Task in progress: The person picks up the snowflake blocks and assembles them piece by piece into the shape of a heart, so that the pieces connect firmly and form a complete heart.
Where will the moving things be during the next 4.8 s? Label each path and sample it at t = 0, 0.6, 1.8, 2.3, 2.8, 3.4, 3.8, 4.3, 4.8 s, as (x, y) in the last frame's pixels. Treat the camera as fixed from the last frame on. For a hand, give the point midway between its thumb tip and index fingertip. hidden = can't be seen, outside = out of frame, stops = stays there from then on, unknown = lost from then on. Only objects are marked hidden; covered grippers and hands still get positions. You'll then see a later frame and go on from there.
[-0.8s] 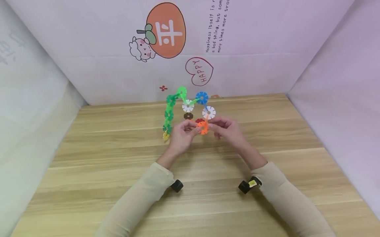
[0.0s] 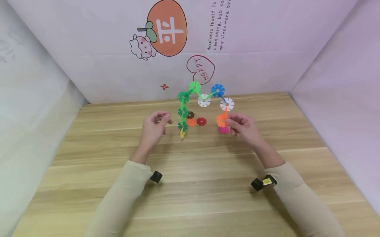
multicolored snowflake block chain: (204, 101) (219, 101) (210, 103) (207, 99) (196, 99) (194, 99) (194, 97) (198, 95) (195, 97)
orange snowflake block: (191, 122) (191, 122) (179, 126) (173, 123) (200, 133) (207, 131) stops
left hand: (175, 115) (186, 123) (182, 125) (175, 124) (202, 136) (210, 133) stops
right hand: (229, 119) (244, 120) (237, 122) (233, 119) (222, 119) (218, 119) (217, 120) stops

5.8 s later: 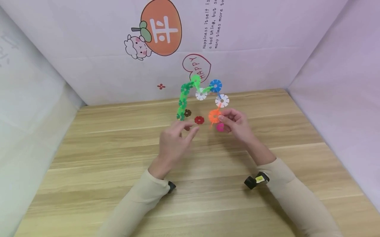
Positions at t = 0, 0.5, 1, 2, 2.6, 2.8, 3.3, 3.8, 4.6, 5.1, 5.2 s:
multicolored snowflake block chain: (201, 94) (220, 96) (224, 101) (215, 100) (196, 100) (191, 101) (190, 102) (188, 103) (189, 100) (195, 99) (194, 100)
orange snowflake block: (213, 124) (233, 126) (239, 130) (231, 130) (213, 129) (209, 130) stops
brown snowflake block: (188, 113) (188, 113) (188, 113) (174, 112) (193, 140) (201, 141) (207, 141) (206, 139) stops
left hand: (200, 127) (178, 118) (189, 112) (177, 113) (195, 141) (202, 143) (207, 142) (207, 140) (205, 137) stops
right hand: (223, 117) (243, 117) (249, 121) (241, 120) (221, 119) (218, 120) stops

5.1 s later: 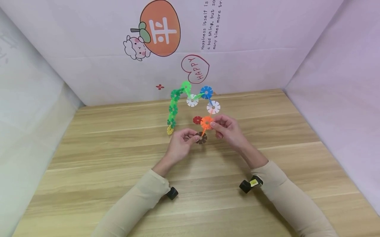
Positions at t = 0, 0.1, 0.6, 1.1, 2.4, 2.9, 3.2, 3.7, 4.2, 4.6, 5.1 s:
multicolored snowflake block chain: (192, 100) (192, 100) (190, 101) (200, 95) (241, 89) (226, 87) (208, 88) (194, 89) stops
orange snowflake block: (204, 133) (205, 132) (206, 131) (216, 124) (254, 120) (238, 117) (222, 116) (211, 118) (211, 119) stops
brown snowflake block: (202, 138) (202, 138) (204, 136) (213, 131) (250, 125) (234, 123) (219, 123) (207, 125) stops
red snowflake block: (197, 120) (197, 120) (197, 120) (197, 120) (195, 121) (192, 131) (203, 139) stops
left hand: (203, 137) (204, 137) (206, 136) (199, 125) (198, 121) (194, 132) (204, 139) (208, 137) (207, 137) stops
right hand: (214, 124) (215, 123) (211, 136) (221, 130) (257, 127) (241, 124) (226, 123) (215, 124) (214, 125) (213, 126) (211, 128)

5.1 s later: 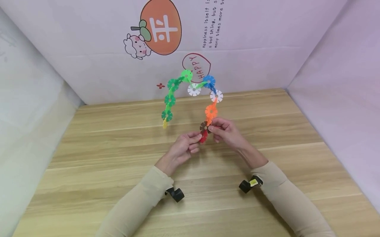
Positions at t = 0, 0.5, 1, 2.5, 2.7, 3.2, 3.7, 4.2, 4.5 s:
multicolored snowflake block chain: (194, 90) (189, 88) (183, 91) (171, 89) (169, 90) (172, 89) (170, 88) (173, 89) (175, 91)
orange snowflake block: (209, 121) (208, 118) (204, 115) (197, 106) (196, 106) (197, 108) (197, 106) (197, 109) (198, 110)
brown snowflake block: (205, 128) (204, 125) (204, 123) (198, 113) (197, 113) (198, 115) (199, 113) (198, 117) (198, 117)
red snowflake block: (204, 137) (203, 134) (202, 131) (201, 122) (199, 122) (199, 124) (200, 122) (199, 126) (199, 127)
pink snowflake block: (220, 128) (220, 128) (220, 128) (203, 133) (202, 133) (201, 134) (200, 131) (198, 134) (199, 135)
left hand: (206, 135) (202, 125) (205, 123) (200, 115) (199, 115) (199, 117) (199, 115) (199, 118) (199, 119)
right hand: (211, 128) (211, 125) (216, 117) (209, 133) (208, 134) (206, 134) (206, 131) (204, 136) (205, 136)

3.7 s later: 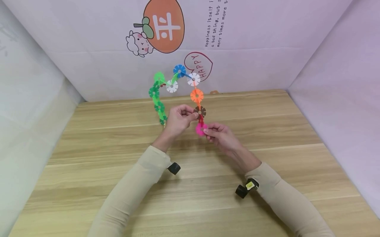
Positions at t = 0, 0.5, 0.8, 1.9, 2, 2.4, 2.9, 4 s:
multicolored snowflake block chain: (172, 86) (175, 88) (177, 89) (188, 76) (188, 77) (187, 78) (186, 79) (191, 77)
orange snowflake block: (199, 105) (199, 109) (199, 109) (212, 97) (212, 97) (212, 98) (212, 100) (207, 107)
brown snowflake block: (200, 113) (199, 117) (200, 117) (211, 106) (212, 105) (212, 107) (212, 108) (203, 114)
red snowflake block: (201, 121) (200, 125) (200, 126) (212, 115) (213, 115) (214, 115) (214, 117) (201, 122)
pink snowflake block: (202, 130) (200, 133) (200, 134) (211, 124) (212, 123) (213, 125) (213, 126) (197, 131)
left hand: (201, 114) (200, 117) (200, 118) (173, 117) (175, 118) (181, 122) (180, 122) (191, 121)
right hand: (207, 130) (205, 135) (206, 136) (216, 126) (217, 126) (218, 126) (219, 128) (203, 134)

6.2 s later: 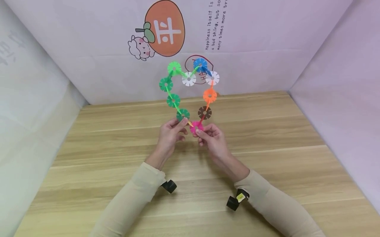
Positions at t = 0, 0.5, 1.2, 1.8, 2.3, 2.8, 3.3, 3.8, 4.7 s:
multicolored snowflake block chain: (189, 79) (185, 79) (186, 83) (190, 80) (190, 84) (186, 89) (186, 97) (188, 103) (189, 112)
orange snowflake block: (208, 105) (204, 103) (206, 105) (208, 106) (208, 108) (205, 112) (203, 121) (205, 125) (201, 131)
brown snowflake block: (205, 113) (202, 110) (204, 113) (205, 114) (205, 115) (202, 118) (200, 127) (202, 131) (199, 136)
red snowflake block: (201, 121) (199, 119) (201, 121) (201, 122) (201, 123) (199, 126) (196, 134) (199, 138) (195, 141)
pink snowflake block: (197, 129) (195, 126) (196, 128) (196, 129) (196, 130) (195, 133) (191, 141) (194, 145) (191, 148)
left hand: (191, 119) (190, 118) (191, 119) (185, 116) (173, 106) (174, 109) (172, 116) (175, 122) (175, 126)
right hand: (203, 131) (200, 129) (200, 131) (201, 131) (201, 134) (199, 138) (213, 119) (215, 116) (213, 124)

